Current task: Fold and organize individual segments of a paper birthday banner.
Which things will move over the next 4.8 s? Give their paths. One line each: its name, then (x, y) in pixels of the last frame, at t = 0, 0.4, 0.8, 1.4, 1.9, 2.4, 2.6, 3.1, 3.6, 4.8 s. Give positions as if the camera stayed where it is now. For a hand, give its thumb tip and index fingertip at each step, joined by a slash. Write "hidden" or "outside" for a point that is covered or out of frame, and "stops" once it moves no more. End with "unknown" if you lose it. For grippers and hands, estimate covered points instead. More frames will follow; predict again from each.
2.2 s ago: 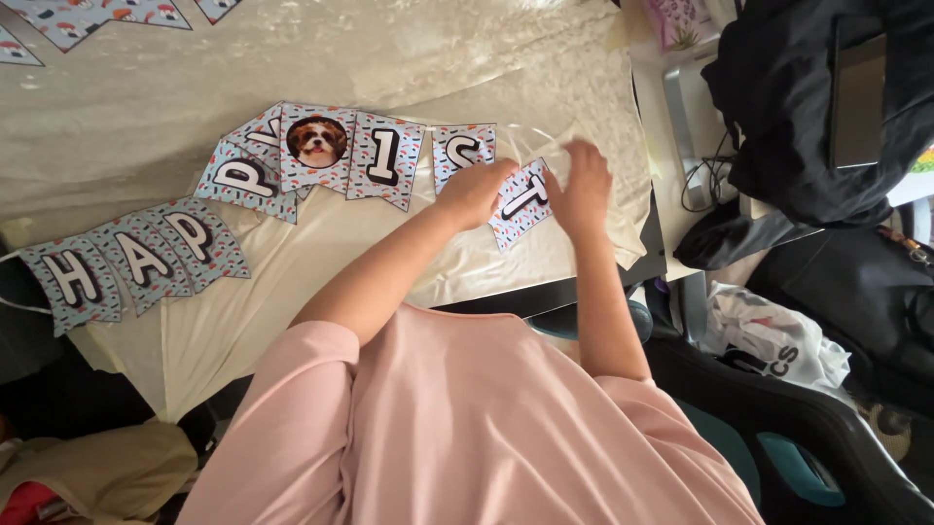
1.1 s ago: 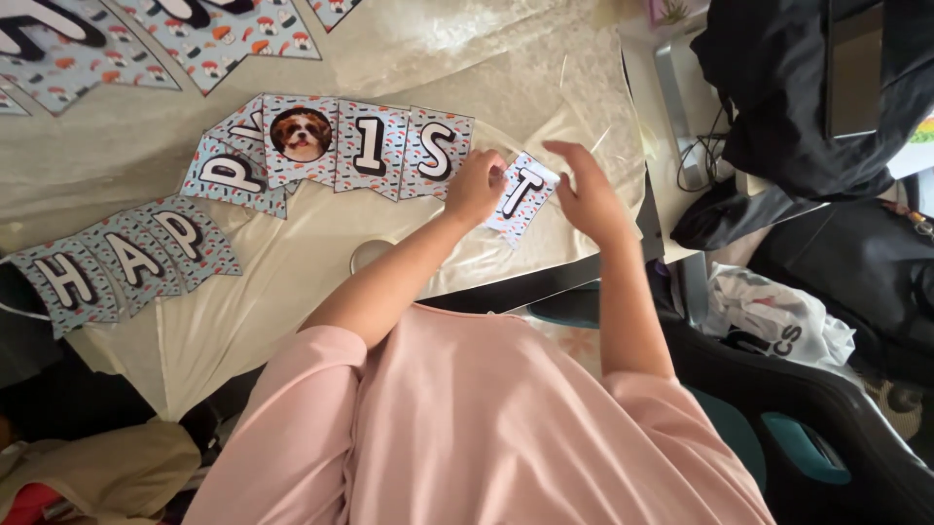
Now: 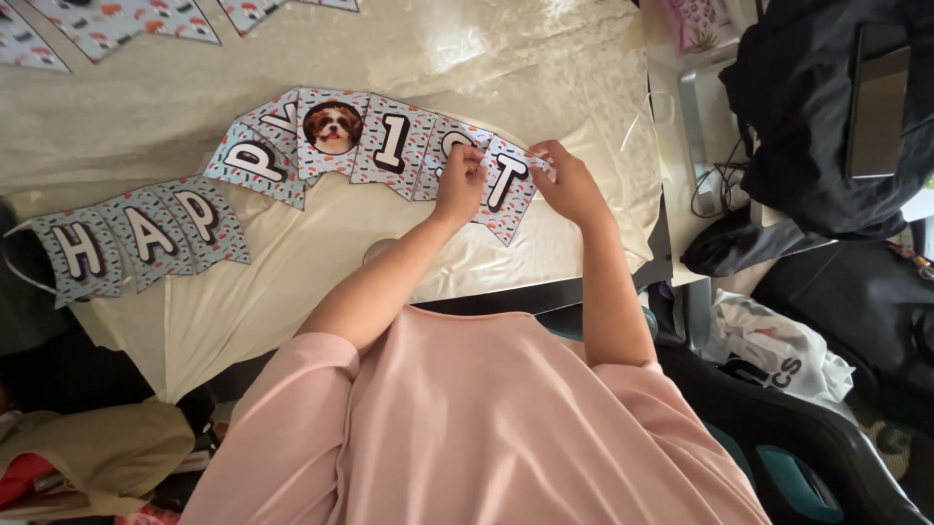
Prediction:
paper birthday letter banner: (314, 150) (311, 150) (314, 149) (300, 148) (280, 161) (283, 154) (287, 151) (287, 160) (263, 170) (230, 203)
left hand: (486, 166)/(478, 155) (468, 188)/(459, 175) (462, 182)/(463, 128) (454, 201)/(454, 185) (411, 191)/(405, 173) (395, 144)/(392, 138) (401, 130)/(392, 121) (381, 126)/(382, 93) (384, 176)/(378, 160) (344, 208)/(339, 195)
right hand: (530, 167)/(532, 152) (535, 164)/(535, 155) (534, 164)/(531, 162) (511, 166)/(510, 160) (439, 160)/(438, 149) (444, 159)/(445, 137) (445, 156)/(450, 147) (457, 151)/(450, 142) (457, 157)/(446, 149) (370, 185)/(365, 161)

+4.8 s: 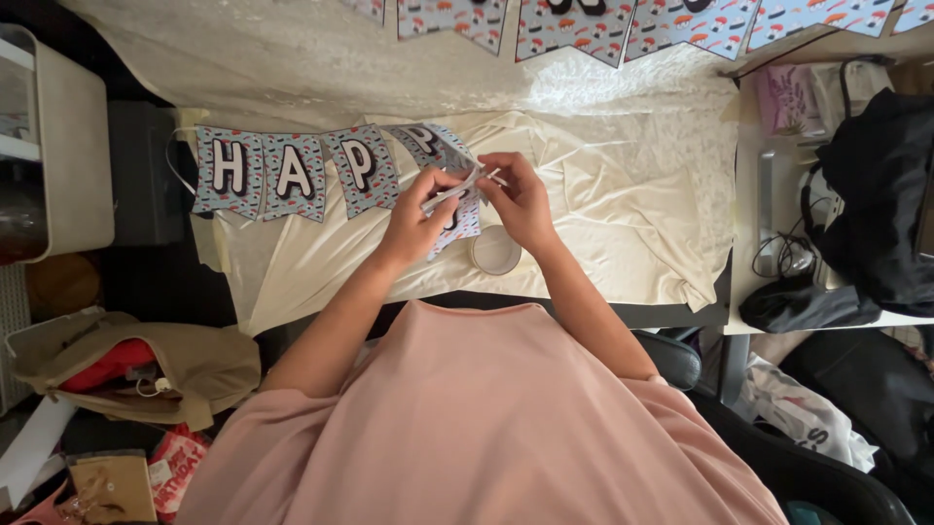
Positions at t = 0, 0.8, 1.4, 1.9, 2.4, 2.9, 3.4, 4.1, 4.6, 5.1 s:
paper birthday letter banner: (359, 169) (353, 178) (432, 201) (428, 220) (427, 229) (418, 248) (423, 245) (427, 248) (438, 258) (482, 224)
left hand: (456, 198)/(455, 185) (435, 160)/(439, 118) (451, 172)/(448, 167) (454, 183)/(453, 173) (453, 178)/(455, 175) (477, 196)/(473, 169) (471, 183)/(478, 166) (472, 193)/(470, 172) (480, 203)/(475, 183) (481, 215)/(489, 198)
right hand: (481, 183)/(483, 160) (517, 187)/(518, 180) (533, 182)/(534, 170) (528, 181)/(526, 174) (530, 176)/(529, 169) (529, 176)/(526, 164) (531, 170)/(534, 173) (538, 166)/(540, 169) (525, 164)/(530, 168) (533, 167)/(537, 169)

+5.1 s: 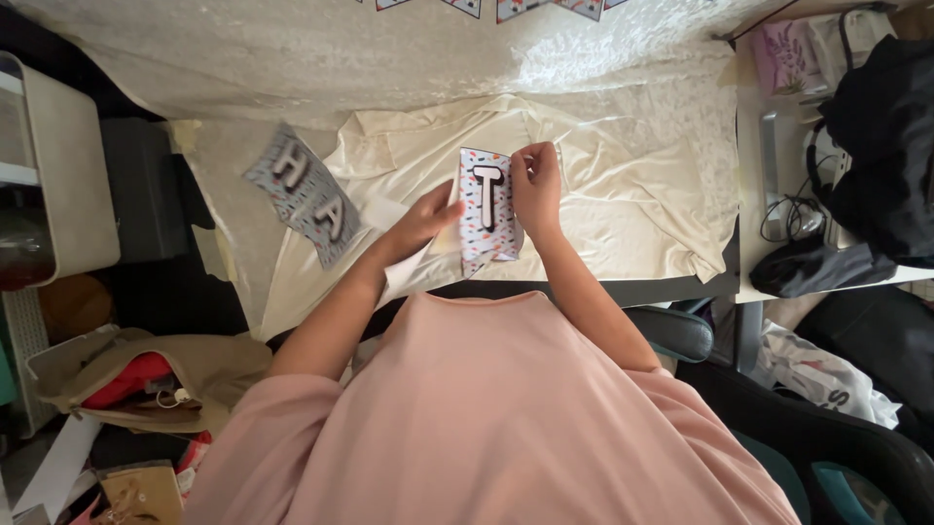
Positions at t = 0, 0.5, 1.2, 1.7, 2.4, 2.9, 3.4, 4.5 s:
paper birthday letter banner: (470, 216) (470, 251) (454, 247) (431, 227) (438, 209) (442, 199) (432, 199) (445, 178)
left hand: (467, 206)/(474, 188) (455, 220)/(457, 230) (454, 207)/(458, 201) (374, 226)/(389, 198) (418, 180)/(413, 185) (416, 181)/(407, 175) (405, 164)/(399, 164) (237, 178)/(238, 191)
right hand: (517, 153)/(522, 155) (511, 215)/(496, 198) (529, 195)/(524, 188) (576, 192)/(572, 187) (593, 164)/(589, 159) (547, 148)/(558, 124) (479, 169)/(471, 150) (473, 138)/(463, 129)

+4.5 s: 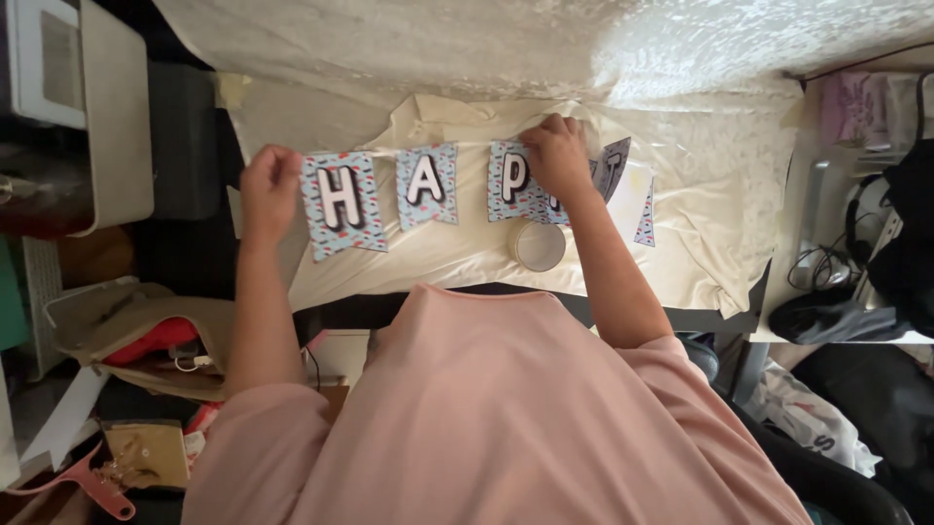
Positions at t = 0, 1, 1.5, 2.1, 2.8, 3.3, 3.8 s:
paper birthday letter banner: (496, 182) (507, 175) (524, 180) (503, 182) (516, 180) (513, 174) (503, 177)
left hand: (296, 152)/(293, 164) (322, 160)/(312, 172) (283, 145)/(274, 155) (591, 199)/(601, 161) (606, 203)/(630, 172) (601, 199)/(627, 153) (590, 188)/(609, 176)
right hand: (530, 146)/(522, 136) (407, 164)/(400, 157) (452, 156)/(443, 141) (661, 185)/(664, 161) (698, 216)/(683, 194) (734, 210)/(735, 192) (771, 251)/(775, 220)

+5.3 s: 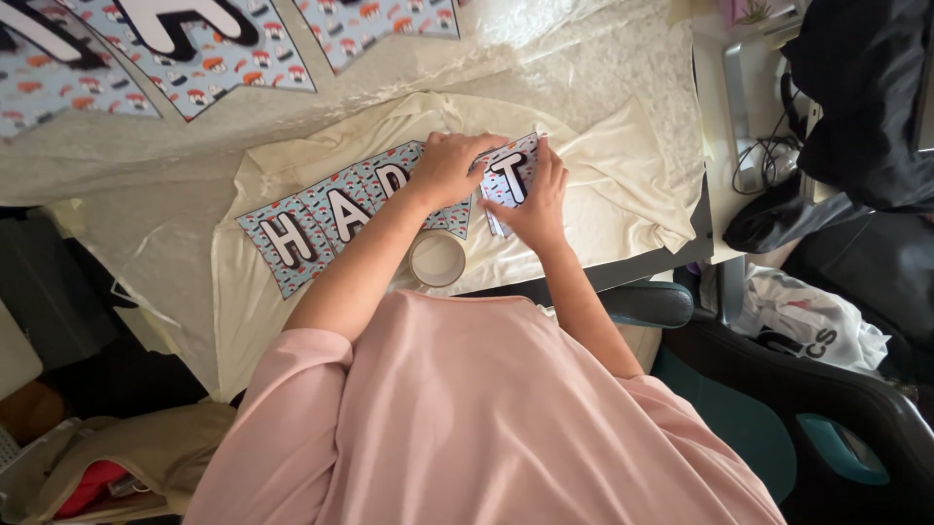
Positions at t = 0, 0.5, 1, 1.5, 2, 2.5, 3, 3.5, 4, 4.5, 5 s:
paper birthday letter banner: (391, 190) (388, 189) (386, 189) (381, 195) (384, 194) (382, 192) (416, 207) (411, 207) (416, 211) (372, 190) (371, 190)
left hand: (485, 166)/(504, 140) (482, 166)/(508, 141) (483, 164)/(506, 145) (512, 144)/(530, 133) (523, 151)/(533, 138) (521, 152)/(533, 139) (480, 150)/(488, 149) (456, 169)/(481, 157) (484, 175)/(490, 157) (492, 161)/(487, 139) (495, 158)/(485, 143)
right hand: (483, 207)/(548, 138) (535, 143)/(544, 137) (539, 141)/(542, 142) (532, 145)/(536, 143) (540, 142)/(544, 144) (541, 145)/(544, 148) (545, 147)/(550, 147) (533, 150)/(539, 150) (525, 152)/(532, 152) (467, 211)/(537, 152) (470, 202)/(534, 147)

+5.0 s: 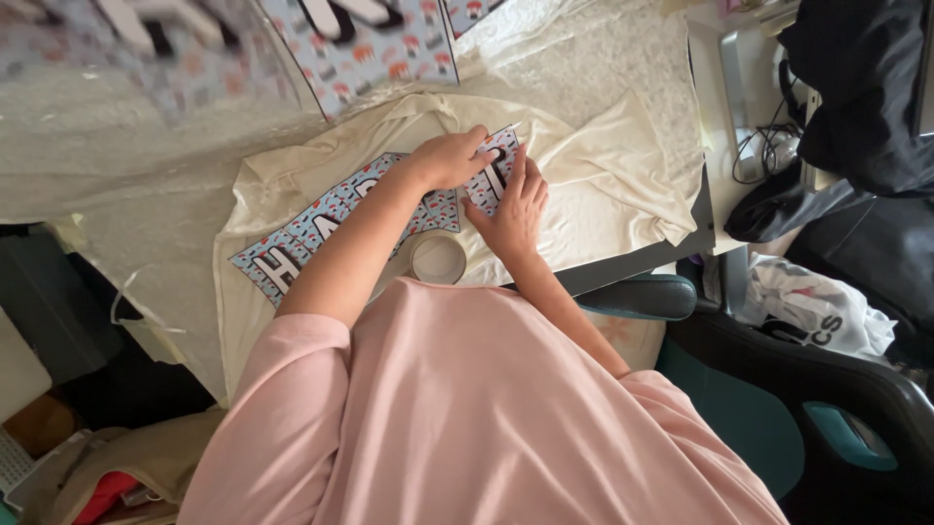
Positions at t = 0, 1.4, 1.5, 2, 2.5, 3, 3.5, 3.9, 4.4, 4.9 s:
paper birthday letter banner: (365, 194) (388, 211) (389, 211) (390, 212) (387, 212) (398, 213) (396, 203) (409, 196) (411, 188) (425, 183)
left hand: (488, 158)/(478, 144) (393, 166)/(385, 161) (395, 164)/(389, 160) (415, 159)/(413, 157) (423, 156)/(421, 158) (431, 151)/(431, 147) (382, 173)/(380, 166) (397, 160)/(382, 164) (390, 156)/(385, 153) (409, 152)/(408, 152)
right hand: (464, 203)/(526, 146) (473, 180)/(515, 137) (471, 180)/(513, 137) (480, 182)/(509, 140) (493, 187)/(482, 151) (509, 176)/(454, 157) (507, 164)/(472, 149) (484, 175)/(474, 142) (474, 174)/(479, 136) (419, 193)/(465, 134)

